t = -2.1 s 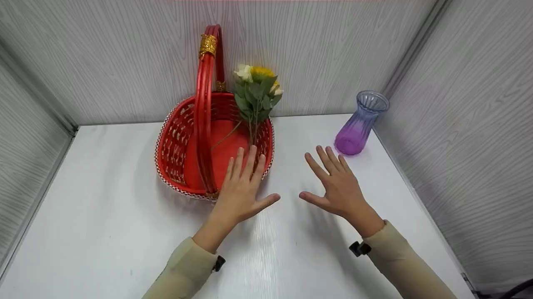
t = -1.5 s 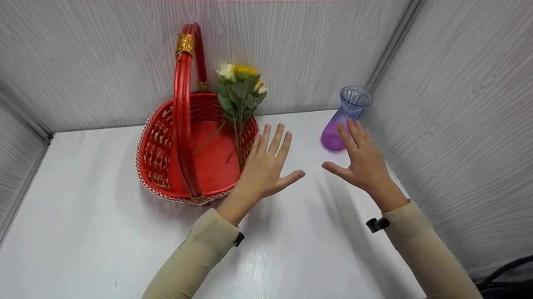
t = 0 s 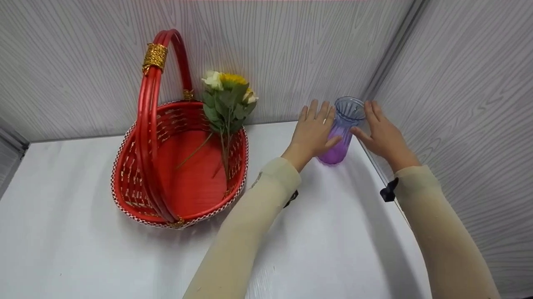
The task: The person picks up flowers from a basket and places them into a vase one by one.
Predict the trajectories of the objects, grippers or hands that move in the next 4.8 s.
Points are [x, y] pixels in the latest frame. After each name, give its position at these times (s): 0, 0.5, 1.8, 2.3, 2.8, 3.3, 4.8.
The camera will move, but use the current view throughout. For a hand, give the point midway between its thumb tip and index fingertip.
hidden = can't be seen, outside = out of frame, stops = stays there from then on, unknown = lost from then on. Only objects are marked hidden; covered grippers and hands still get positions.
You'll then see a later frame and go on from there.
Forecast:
blue and purple glass vase: [341, 132] [341, 132] [332, 143] [328, 145] [323, 147] [316, 150] hidden
left hand: [334, 118] [336, 119] [331, 114] [326, 116] [320, 119] [312, 121] unknown

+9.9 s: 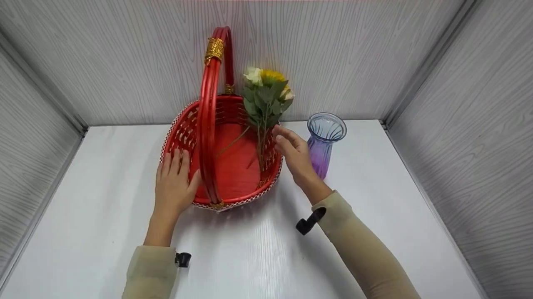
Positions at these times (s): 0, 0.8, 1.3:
left hand: [190, 157] [192, 158] [199, 173]
right hand: [274, 128] [265, 123] [262, 125]

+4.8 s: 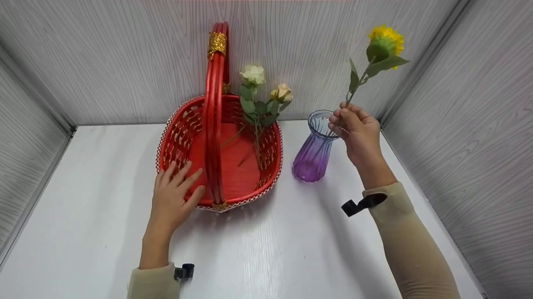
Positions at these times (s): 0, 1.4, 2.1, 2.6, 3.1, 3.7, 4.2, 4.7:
yellow sunflower with stem: [353, 93] [377, 100] [384, 100] [385, 97] [376, 95] [358, 93] [345, 100] [336, 105]
right hand: [335, 105] [363, 100] [370, 98] [368, 97] [360, 97] [345, 97] [334, 105] [328, 110]

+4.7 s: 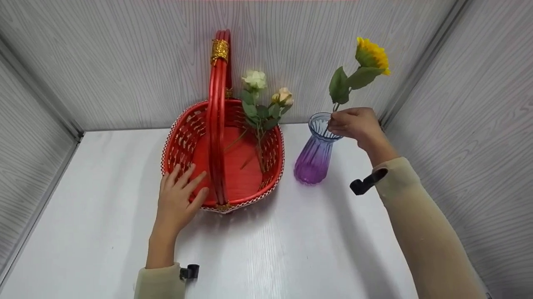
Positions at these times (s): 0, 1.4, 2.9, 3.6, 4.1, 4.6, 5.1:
yellow sunflower with stem: [336, 108] [331, 123] [328, 120] stops
white rose with stem: [257, 121] [257, 121] [257, 121] [258, 120] [256, 122] [245, 128] [244, 134]
right hand: [328, 113] [312, 116] [257, 133] [260, 125] [256, 129] [252, 136] [244, 143]

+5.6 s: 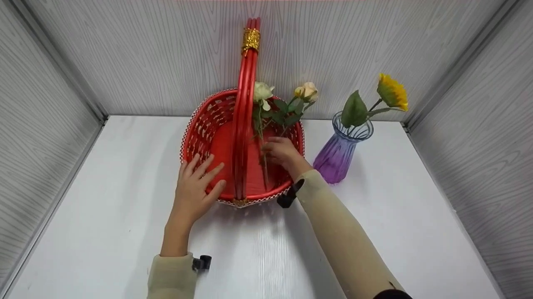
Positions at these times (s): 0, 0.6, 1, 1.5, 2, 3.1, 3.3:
white rose with stem: [261, 134] [259, 136] [265, 130] [272, 124] [285, 123] [311, 103] [314, 98]
right hand: [261, 138] [257, 135] [258, 129] [267, 128] [279, 130] [308, 116] [314, 110]

